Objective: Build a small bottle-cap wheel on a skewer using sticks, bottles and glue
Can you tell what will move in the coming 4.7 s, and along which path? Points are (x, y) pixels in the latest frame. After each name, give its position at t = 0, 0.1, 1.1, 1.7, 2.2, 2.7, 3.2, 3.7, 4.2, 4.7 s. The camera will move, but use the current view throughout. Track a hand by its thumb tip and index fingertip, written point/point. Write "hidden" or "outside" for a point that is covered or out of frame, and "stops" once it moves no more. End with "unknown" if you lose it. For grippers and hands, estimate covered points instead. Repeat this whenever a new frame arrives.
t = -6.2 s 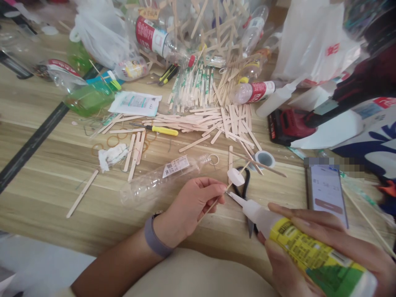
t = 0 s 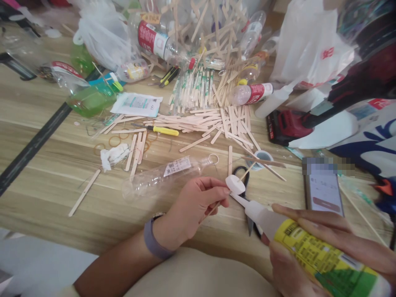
glue bottle with yellow-green label: (312, 252) (313, 252) (310, 264) (298, 241) (295, 235) (306, 243) (319, 257) (334, 278) outside outside
skewer with white bottle cap and crossed sticks: (222, 199) (222, 199) (205, 203) (208, 202) (208, 201) (195, 172) (205, 122) (198, 19) (201, 144) (183, 192)
left hand: (233, 192)/(228, 194) (232, 192)/(227, 193) (222, 184)/(219, 191) (224, 187)/(221, 183) (222, 186)/(221, 186) (207, 165)/(209, 170) (208, 121)/(210, 133) (223, 19)/(223, 28) (200, 119)/(201, 119) (211, 170)/(207, 169)
right hand: (263, 236)/(275, 226) (267, 236)/(278, 227) (260, 236)/(298, 238) (259, 222)/(293, 221) (256, 221)/(290, 210) (264, 229)/(299, 218) (274, 241)/(316, 235) (285, 252)/(338, 257) unknown

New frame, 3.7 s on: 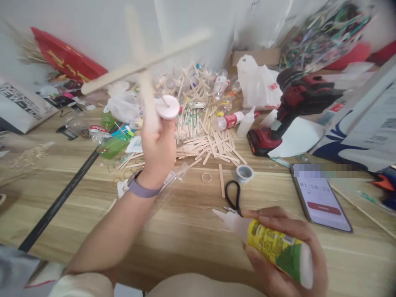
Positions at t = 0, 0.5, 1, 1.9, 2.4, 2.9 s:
glue bottle with yellow-green label: (269, 244) (300, 277) (280, 256) (231, 201) (238, 212) (234, 215)
skewer with white bottle cap and crossed sticks: (163, 111) (186, 166) (176, 204) (180, 219) (183, 213) (187, 218)
left hand: (174, 110)/(177, 110) (183, 149)/(182, 149) (196, 184)/(194, 184) (203, 199)/(206, 199) (199, 195)/(203, 197) (202, 198)/(205, 199)
right hand: (247, 237)/(261, 224) (268, 274)/(288, 254) (254, 249)/(267, 232) (233, 203)/(228, 194) (226, 214)/(232, 198) (221, 219)/(225, 200)

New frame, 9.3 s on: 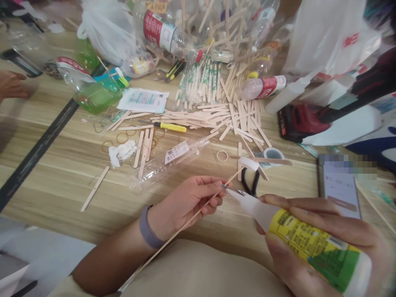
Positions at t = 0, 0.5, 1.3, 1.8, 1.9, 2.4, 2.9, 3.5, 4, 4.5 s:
glue bottle with yellow-green label: (304, 241) (327, 216) (263, 222) (235, 215) (234, 215) (258, 223) (279, 189) (290, 194) stops
skewer with white bottle cap and crossed sticks: (207, 204) (203, 206) (199, 208) (200, 206) (200, 207) (197, 206) (201, 210) (208, 216) (210, 215) (210, 214)
black-handled scissors: (251, 188) (251, 188) (251, 188) (251, 188) (251, 188) (251, 188) (283, 183) (291, 182) stops
small grey tape roll: (273, 157) (273, 157) (273, 157) (273, 157) (273, 157) (273, 157) (290, 145) (296, 147) stops
left hand: (228, 186)/(227, 186) (229, 182)/(225, 184) (227, 181)/(223, 182) (229, 181)/(223, 181) (229, 181)/(222, 180) (225, 178)/(221, 178) (229, 185)/(225, 185) (235, 191)/(234, 193) (238, 196)/(238, 195) (235, 197)/(234, 197)
right hand: (258, 230)/(266, 219) (316, 216)/(321, 200) (264, 235)/(259, 206) (246, 221)/(237, 197) (245, 222)/(233, 200) (249, 221)/(249, 205) (278, 200)/(289, 188) (244, 188)/(237, 186) (240, 193)/(235, 196) (244, 204)/(238, 208)

